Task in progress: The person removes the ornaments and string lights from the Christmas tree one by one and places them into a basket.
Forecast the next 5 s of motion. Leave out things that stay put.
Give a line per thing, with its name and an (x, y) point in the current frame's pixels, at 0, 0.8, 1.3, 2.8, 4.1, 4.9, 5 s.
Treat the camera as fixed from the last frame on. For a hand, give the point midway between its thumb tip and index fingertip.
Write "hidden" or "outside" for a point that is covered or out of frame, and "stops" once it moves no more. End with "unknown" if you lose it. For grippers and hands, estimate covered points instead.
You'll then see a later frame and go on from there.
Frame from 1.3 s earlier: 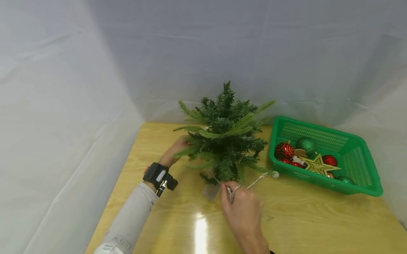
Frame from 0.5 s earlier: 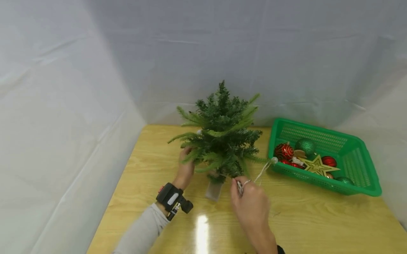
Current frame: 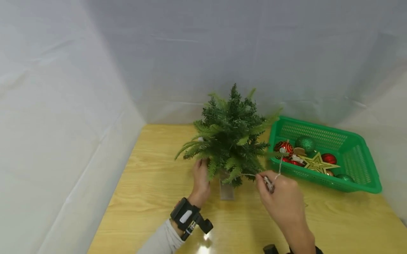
small artificial Christmas tree: (231, 137) (234, 137) (234, 138) (239, 138) stops
string lights with clear battery box: (267, 181) (284, 167) (271, 200) (260, 190) (239, 196) (223, 183) (222, 185)
left hand: (200, 156) (199, 160) (207, 162) (244, 189) (207, 162) (213, 173) (212, 173)
right hand: (252, 174) (280, 149) (248, 198) (241, 178) (222, 177) (217, 188) (215, 193)

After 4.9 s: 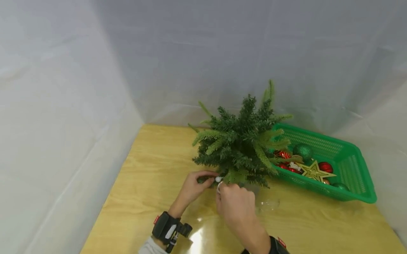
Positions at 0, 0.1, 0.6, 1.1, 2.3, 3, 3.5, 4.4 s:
string lights with clear battery box: (221, 186) (221, 188) (225, 202) (232, 205) (235, 212) (232, 210) (238, 205) (238, 221)
left hand: (211, 176) (210, 176) (206, 172) (203, 169) (229, 189) (222, 177) (223, 184) (215, 167)
right hand: (215, 191) (213, 196) (218, 211) (226, 215) (222, 211) (221, 211) (226, 205) (229, 224)

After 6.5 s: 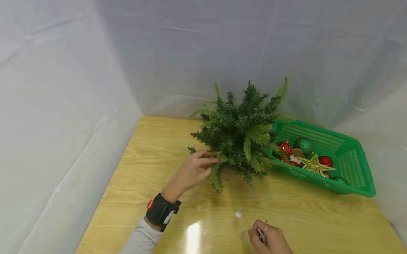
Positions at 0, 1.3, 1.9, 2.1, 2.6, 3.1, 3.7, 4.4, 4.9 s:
string lights with clear battery box: (256, 231) (294, 197) (234, 213) (233, 211) (235, 206) (236, 206) (277, 186) (308, 152) (309, 151)
right hand: (244, 229) (289, 179) (230, 205) (225, 208) (217, 215) (222, 213) (264, 185) (297, 152) (297, 152)

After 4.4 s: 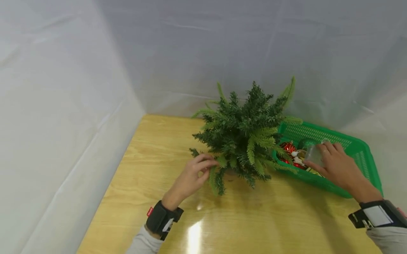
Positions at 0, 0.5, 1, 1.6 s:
string lights with clear battery box: (314, 155) (315, 154) (314, 159) (312, 164)
right hand: (302, 155) (302, 154) (302, 161) (304, 164)

